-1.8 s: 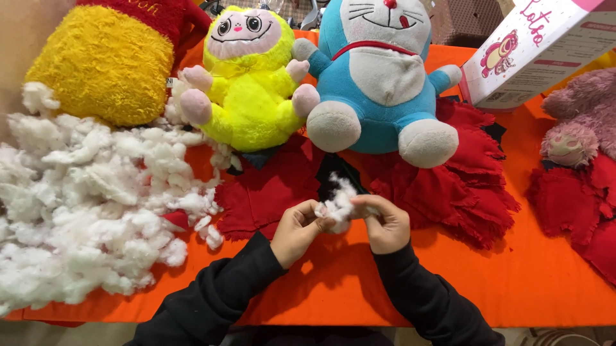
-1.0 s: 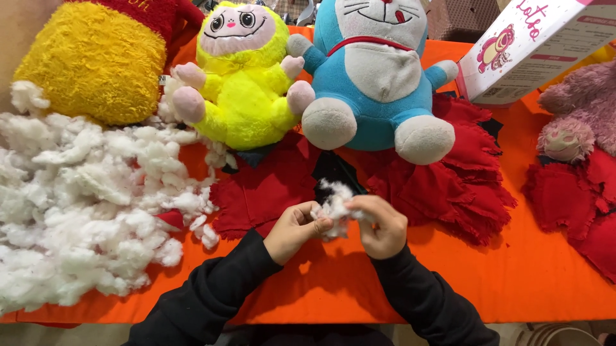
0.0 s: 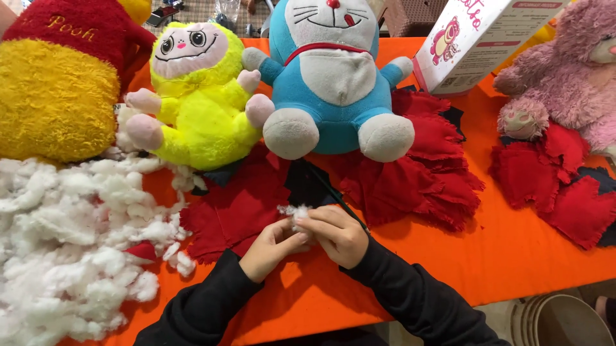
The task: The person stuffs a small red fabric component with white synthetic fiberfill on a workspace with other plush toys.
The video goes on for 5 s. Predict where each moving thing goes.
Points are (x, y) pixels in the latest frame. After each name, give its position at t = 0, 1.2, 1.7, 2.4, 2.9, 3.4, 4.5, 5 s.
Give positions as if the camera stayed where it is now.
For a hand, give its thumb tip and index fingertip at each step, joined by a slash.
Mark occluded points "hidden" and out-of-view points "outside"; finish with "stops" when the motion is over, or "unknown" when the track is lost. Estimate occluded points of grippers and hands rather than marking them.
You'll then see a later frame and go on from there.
small tuft of white fiberfill: (297, 215) (304, 224) (305, 234) (303, 228) (310, 221) (314, 228) (301, 234) (299, 233)
left hand: (307, 233)/(311, 226) (308, 233)/(304, 232) (305, 237)/(305, 235) (300, 233)/(304, 230) (308, 230)/(305, 229) (313, 236)/(310, 234) (294, 241)/(308, 217) (297, 246)/(310, 217)
right hand: (312, 224)/(295, 218) (321, 217)/(305, 221) (350, 196)/(337, 190) (309, 242)/(295, 231) (311, 238)/(304, 213) (320, 233)/(312, 230) (303, 251)/(289, 225) (317, 260)/(307, 258)

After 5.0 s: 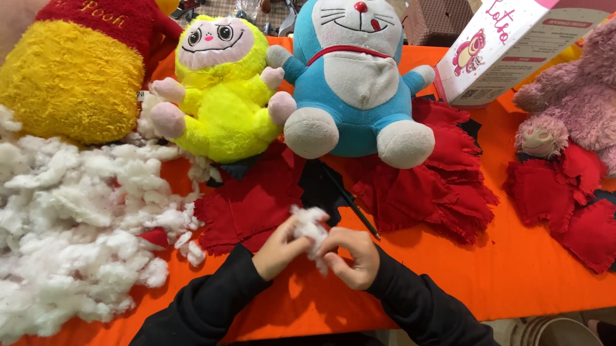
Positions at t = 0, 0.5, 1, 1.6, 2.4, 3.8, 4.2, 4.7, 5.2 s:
small tuft of white fiberfill: (311, 231) (314, 238) (315, 248) (313, 240) (308, 227) (309, 226) (313, 227) (317, 219) (317, 228)
left hand: (307, 244)/(321, 217) (314, 249)/(325, 231) (316, 259)/(325, 249) (313, 247)/(324, 238) (306, 231)/(317, 236) (304, 230)/(308, 198) (307, 230)/(313, 203) (313, 224)/(311, 198) (312, 224)/(315, 210)
right hand: (329, 259)/(319, 255) (333, 257)/(325, 252) (338, 233)/(334, 232) (330, 236)/(333, 240) (315, 249)/(312, 242) (324, 237)/(314, 221) (331, 238)/(317, 220) (330, 220)/(320, 217) (332, 227)/(319, 222)

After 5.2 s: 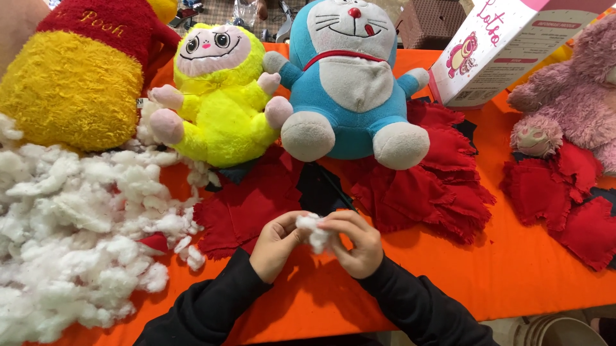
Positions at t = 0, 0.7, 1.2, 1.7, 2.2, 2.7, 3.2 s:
small tuft of white fiberfill: (316, 231) (316, 231) (319, 243) (318, 230) (318, 230) (315, 229) (353, 205)
left hand: (312, 227)/(314, 214) (315, 236)/(318, 218) (312, 252)/(319, 244) (315, 236)/(315, 228) (315, 238)/(322, 230) (315, 239)/(321, 230) (322, 256)/(322, 209)
right hand: (331, 230)/(318, 225) (331, 231)/(321, 223) (339, 226)/(344, 218) (331, 223)/(326, 217) (335, 223)/(329, 221) (327, 233)/(321, 214) (358, 213)/(357, 198)

